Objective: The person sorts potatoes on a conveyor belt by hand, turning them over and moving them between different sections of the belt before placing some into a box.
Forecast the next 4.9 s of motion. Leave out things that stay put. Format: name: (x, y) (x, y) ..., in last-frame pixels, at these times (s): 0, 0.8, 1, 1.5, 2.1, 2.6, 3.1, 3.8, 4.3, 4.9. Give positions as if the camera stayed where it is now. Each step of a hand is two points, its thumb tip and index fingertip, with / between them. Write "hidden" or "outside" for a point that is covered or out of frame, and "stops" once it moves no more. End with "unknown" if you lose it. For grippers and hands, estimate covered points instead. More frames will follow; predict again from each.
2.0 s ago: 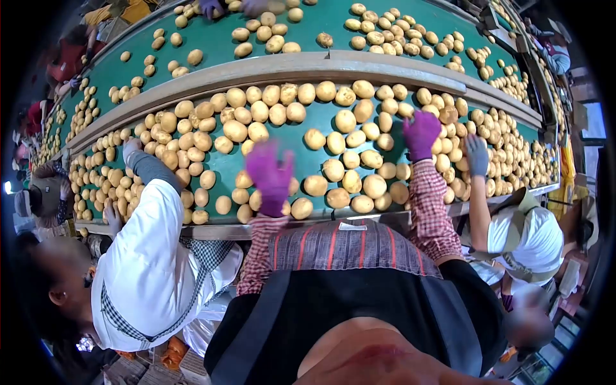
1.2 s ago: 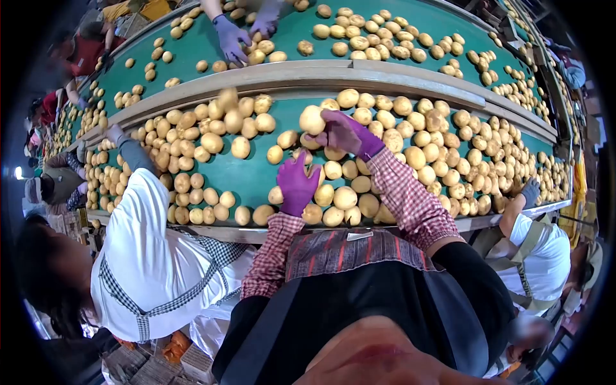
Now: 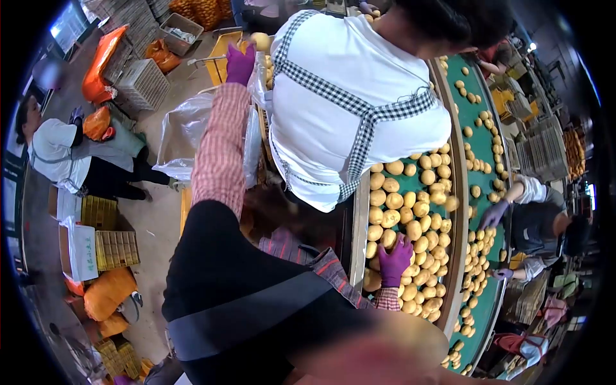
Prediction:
left hand: (253, 43)/(236, 42) (401, 258)/(407, 242) (407, 259)/(409, 246) (408, 284)/(409, 278) (384, 371)/(397, 360) (397, 323)/(404, 314) (374, 369)/(388, 362) outside/(386, 383) (387, 370)/(396, 365) outside
right hand: (382, 244)/(400, 235) (382, 305)/(392, 299) (387, 338)/(396, 338) (382, 331)/(390, 327) (379, 370)/(386, 366) outside (391, 369)/(397, 365) outside outside (382, 383)/(390, 380)

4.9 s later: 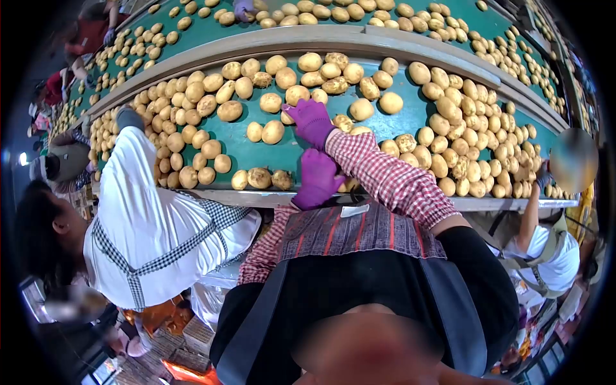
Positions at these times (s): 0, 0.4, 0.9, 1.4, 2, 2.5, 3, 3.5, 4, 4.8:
round yellow potato: hidden (274, 130) (381, 49) hidden hidden hidden hidden hidden hidden hidden
oval yellow potato: hidden hidden hidden hidden hidden hidden hidden (493, 112) (533, 168) hidden
left hand: (341, 168)/(333, 159) (269, 116)/(253, 111) (375, 45)/(368, 39) (349, 118)/(328, 106) (351, 118)/(328, 125) (468, 149)/(457, 128) (450, 155)/(442, 147) (500, 166)/(493, 152) (536, 172)/(532, 157) (411, 313)/(396, 318)
right hand: (293, 123)/(287, 109) (374, 66)/(365, 61) (414, 134)/(414, 127) (456, 143)/(456, 140) (508, 140)/(513, 132) (488, 175)/(493, 157) (514, 165)/(521, 152) (491, 123)/(492, 109) (537, 161)/(532, 154) (517, 181)/(516, 173)

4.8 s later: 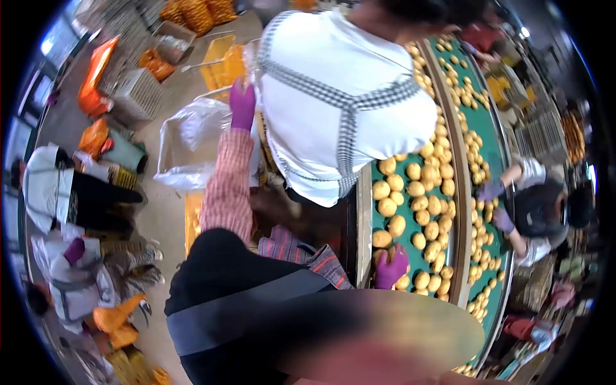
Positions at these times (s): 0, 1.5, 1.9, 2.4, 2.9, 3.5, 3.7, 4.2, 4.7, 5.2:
round yellow potato: hidden hidden hidden hidden hidden outside (401, 377) hidden hidden hidden
left hand: (251, 85)/(242, 80) (431, 306)/(438, 296) (430, 301)/(433, 291) (394, 369)/(406, 365) (390, 352)/(401, 345) (404, 342)/(408, 331) (395, 370)/(402, 360) (407, 372)/(414, 367) outside/(401, 381) outside
right hand: (385, 251)/(396, 243) (375, 361)/(385, 361) (400, 352)/(409, 352) (390, 378)/(396, 378) (400, 384)/outside outside outside outside outside outside

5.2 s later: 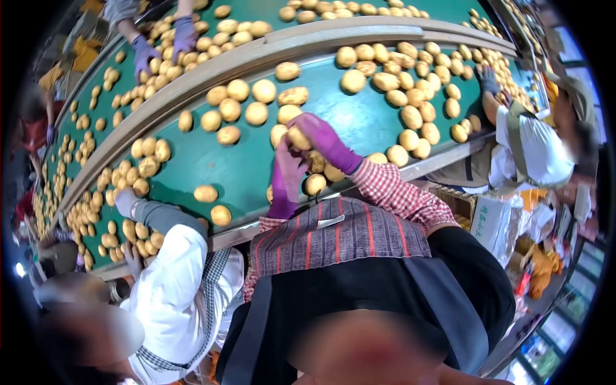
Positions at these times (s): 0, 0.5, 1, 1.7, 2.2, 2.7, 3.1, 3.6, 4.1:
yellow potato with brown spot: hidden hidden hidden hidden hidden (406, 63) (463, 87) (487, 131) hidden
oval golden potato: hidden hidden hidden hidden hidden (400, 74) (462, 108) (488, 151) (420, 269)
left hand: (300, 149)/(299, 140) (279, 167)/(274, 168) (377, 133)/(382, 137) (369, 134)/(359, 124) (403, 68)/(394, 62) (412, 62)/(397, 58) (465, 87)/(454, 78) (490, 139)/(480, 124) (416, 281)/(411, 272)
right hand: (296, 127)/(287, 127) (382, 148)/(381, 134) (415, 75)/(406, 59) (417, 135)/(411, 116) (471, 94)/(472, 82) (456, 123)/(452, 114) (465, 118)/(465, 114) (488, 137)/(478, 113) (446, 137)/(439, 124)

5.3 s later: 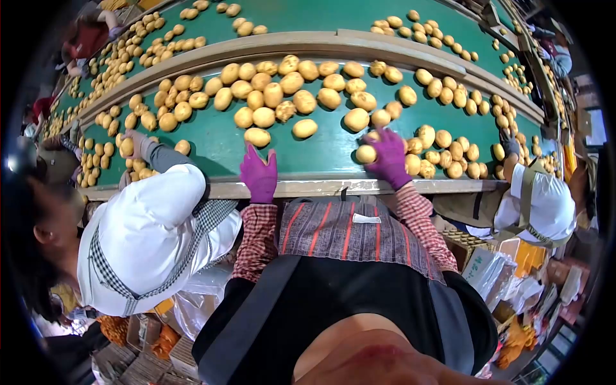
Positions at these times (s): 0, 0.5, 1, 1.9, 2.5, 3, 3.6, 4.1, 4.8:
left hand: (274, 154)/(250, 142) (306, 97)/(298, 91) (339, 109)/(326, 100) (432, 155)/(424, 139) (421, 160)/(412, 146) (470, 149)/(468, 138) (472, 145)/(466, 130) (465, 156)/(461, 145) (505, 164)/(504, 155)
right hand: (364, 160)/(364, 140) (340, 117)/(337, 98) (382, 112)/(379, 108) (443, 161)/(444, 148) (480, 143)/(485, 132) (492, 156)/(495, 143) (488, 157)/(489, 145) (513, 151)/(514, 145) (516, 176)/(517, 168)

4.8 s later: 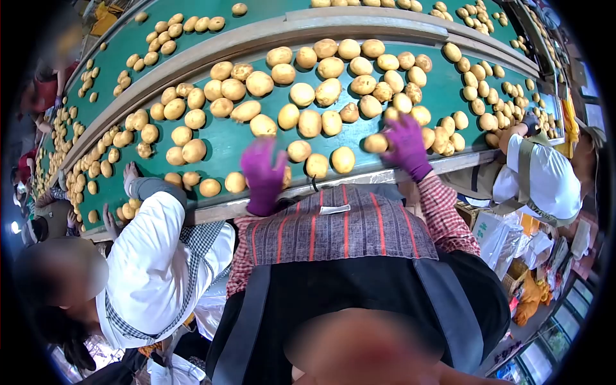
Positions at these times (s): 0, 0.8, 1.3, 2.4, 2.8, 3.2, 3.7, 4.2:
left hand: (281, 154)/(271, 141) (306, 95)/(303, 87) (365, 94)/(353, 81) (531, 157)/(528, 149) (447, 113)/(443, 103) (443, 113)/(430, 102) (501, 119)/(501, 110) (486, 126)/(480, 112)
right hand: (383, 148)/(384, 131) (354, 95)/(356, 87) (417, 105)/(418, 86) (445, 101)/(442, 90) (489, 94)/(491, 84) (481, 135)/(483, 113) (504, 124)/(505, 111) (506, 130)/(507, 117)

